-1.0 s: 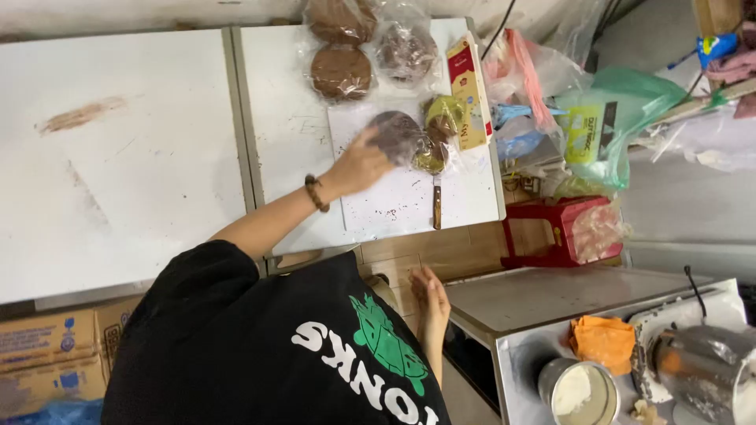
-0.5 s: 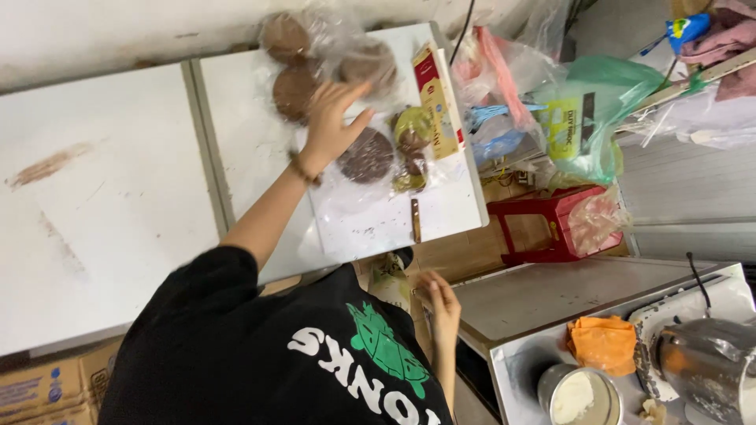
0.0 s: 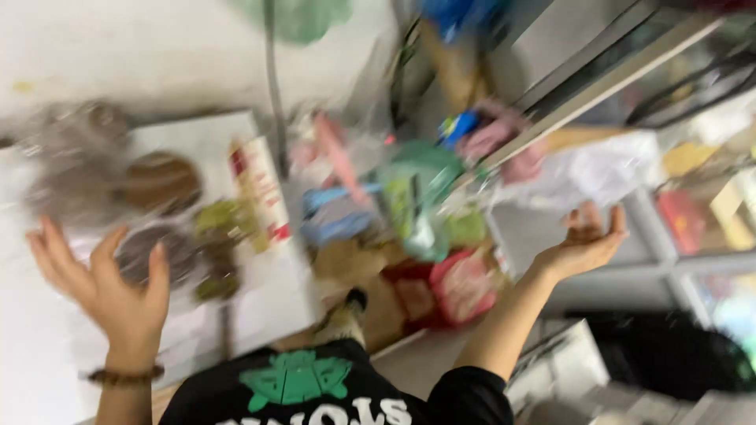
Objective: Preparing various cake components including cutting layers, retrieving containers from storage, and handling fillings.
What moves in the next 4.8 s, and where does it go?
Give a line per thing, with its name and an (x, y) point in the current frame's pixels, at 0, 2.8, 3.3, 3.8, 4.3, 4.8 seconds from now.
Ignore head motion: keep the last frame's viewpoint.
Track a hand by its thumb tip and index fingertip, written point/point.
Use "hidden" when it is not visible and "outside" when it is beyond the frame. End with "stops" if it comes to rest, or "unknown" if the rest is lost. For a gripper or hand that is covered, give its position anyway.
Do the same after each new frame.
black glass oven door: (691, 83) (616, 104) (653, 79) (608, 100) hidden hidden
left hand: (158, 253)/(129, 238) (652, 126)/(671, 89) (650, 142)/(677, 109) (525, 187)/(530, 168) (94, 349)/(85, 320) (100, 344)/(94, 329)

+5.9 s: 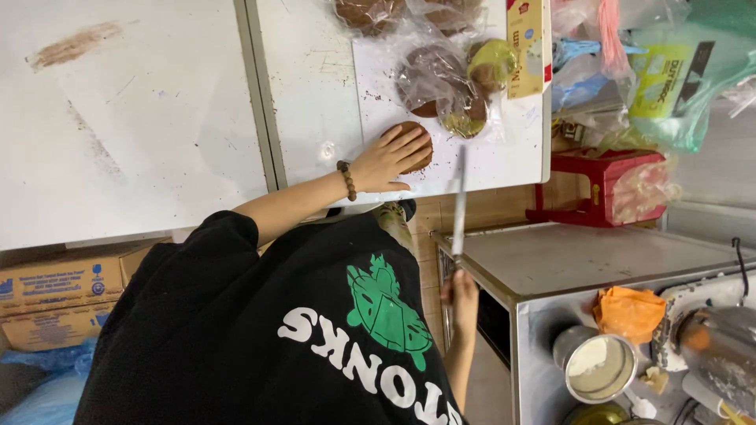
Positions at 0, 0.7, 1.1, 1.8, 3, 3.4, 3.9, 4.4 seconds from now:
long serrated knife with wooden handle: (459, 215) (425, 210) (421, 204) (405, 175) (432, 232) (517, 159) (499, 154) (499, 154)
small light-brown cake round: (409, 146) (409, 150) (409, 149) (404, 149) (403, 153) (394, 159) stops
bag of green and brown cake scraps: (477, 89) (477, 89) (477, 89) (477, 89) (477, 89) (482, 91) (422, 117) (347, 117)
left hand: (407, 194)/(429, 148) (404, 197)/(429, 156) (408, 197)/(430, 152) (405, 204)/(425, 152) (425, 168)/(428, 137) (476, 133)/(466, 85) (522, 210)/(543, 127) (387, 77)/(382, 40)
right hand: (460, 270)/(451, 280) (422, 264)/(413, 260) (423, 250)/(416, 257) (416, 219)/(414, 233) (477, 268)/(467, 265) (529, 218)/(529, 216) (492, 166)/(500, 84) (356, 117)/(357, 47)

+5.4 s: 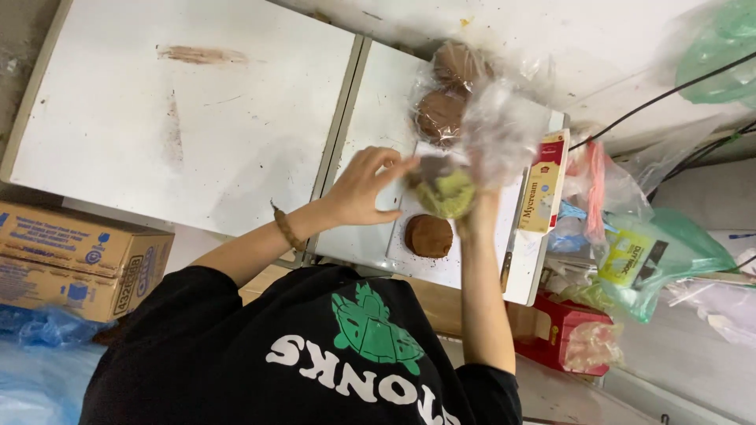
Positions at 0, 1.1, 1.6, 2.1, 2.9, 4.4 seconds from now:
bag of green and brown cake scraps: (445, 187) (452, 91) (437, 105) stops
chocolate cake round in clear bag: (501, 139) (504, 135) (536, 166) (567, 208) (538, 129) (507, 125)
left hand: (404, 214)/(412, 150) (471, 103)/(473, 68) (574, 119)/(577, 117) (552, 196)/(607, 157) (480, 140)/(477, 136) (417, 272)/(444, 247)
right hand: (486, 165)/(479, 151) (524, 129)/(531, 124) (608, 172)/(623, 135) (563, 215)/(536, 182) (555, 137)/(573, 132) (460, 308)/(474, 295)

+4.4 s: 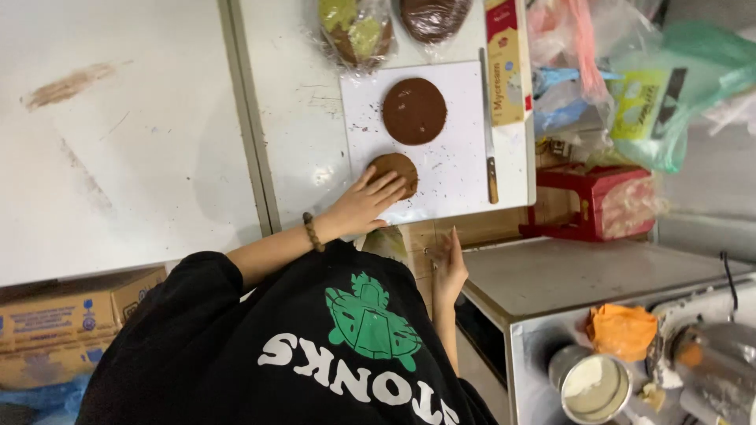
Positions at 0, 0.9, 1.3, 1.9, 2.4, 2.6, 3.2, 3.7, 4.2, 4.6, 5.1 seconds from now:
long serrated knife with wooden handle: (487, 128) (487, 128) (487, 128) (487, 128) (487, 114) (497, 141) (670, 313) outside outside outside outside
small light-brown cake round: (392, 176) (372, 160) stops
left hand: (389, 227)/(406, 190) (465, 275)/(458, 268) (533, 323)/(541, 309) (509, 315)/(519, 313) (479, 272)/(484, 274) (506, 270)/(508, 276) (653, 379)/(643, 379) outside outside outside outside
right hand: (445, 246)/(456, 228) (595, 387)/(579, 342) (534, 391)/(541, 346) (520, 271)/(533, 255) (482, 177)/(498, 151) (494, 201)/(506, 180) (613, 379)/(629, 373) outside outside outside outside

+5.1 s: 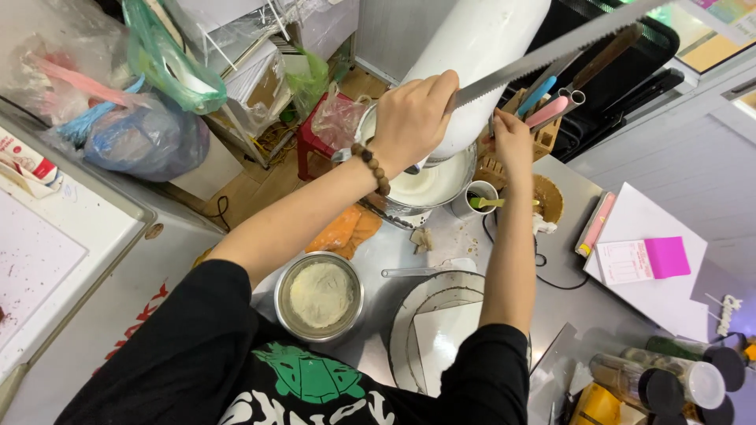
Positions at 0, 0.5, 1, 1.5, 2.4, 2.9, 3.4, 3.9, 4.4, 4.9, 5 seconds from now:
long serrated knife with wooden handle: (526, 65) (176, 143) (202, 226) (240, 219) (233, 227) (237, 234) (239, 249) (256, 249) (273, 156) (320, 210) (314, 217)
left hand: (452, 93)/(446, 92) (232, 191)/(247, 205) (221, 268)/(240, 281) (255, 263)/(271, 273) (250, 265)/(267, 275) (255, 278)/(272, 287) (253, 293)/(275, 302) (250, 287)/(288, 253) (138, 240)/(191, 226) (138, 234)/(180, 227) (142, 237)/(183, 231)
right hand: (499, 119)/(496, 112) (517, 194)/(510, 186) (486, 135)/(479, 131) unknown

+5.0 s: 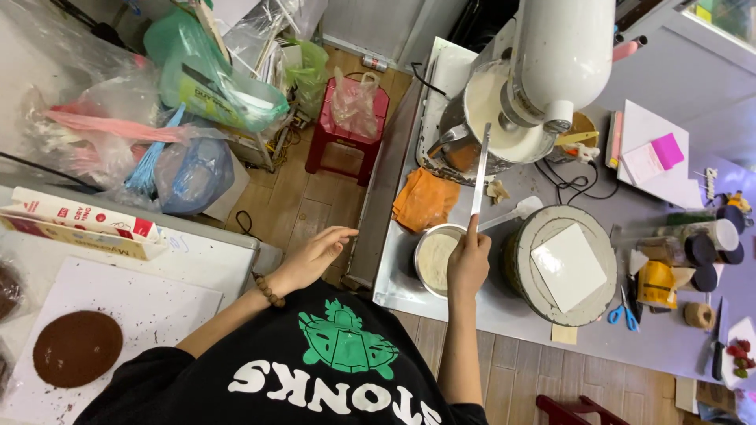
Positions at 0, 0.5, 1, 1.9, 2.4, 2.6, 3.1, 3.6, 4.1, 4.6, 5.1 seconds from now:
long serrated knife with wooden handle: (478, 187) (485, 194) (490, 238) (516, 196) (461, 201) (330, 267) (145, 284) (159, 296) stops
round grey cake turntable with white square board: (566, 266) (566, 266) (566, 266) (566, 266) (566, 266) (566, 266) (566, 266) (566, 266) (566, 266) (574, 269) (610, 223)
left hand: (342, 247)/(354, 234) (351, 254)/(360, 244) (387, 274)/(393, 264) (450, 331)/(449, 315) (421, 346)/(416, 328) (375, 362)/(368, 343) outside outside (276, 406)/(269, 377) (418, 392)/(416, 365) (410, 390)/(404, 362)
right hand: (464, 241)/(476, 217) (472, 247)/(484, 225) (483, 271)/(487, 253) (525, 248)/(529, 228) (473, 265)/(474, 246) (377, 313)/(363, 294) (190, 316)/(171, 298) (240, 347)/(230, 339) (403, 339)/(401, 326) (551, 288)/(528, 267) (584, 237)/(562, 222)

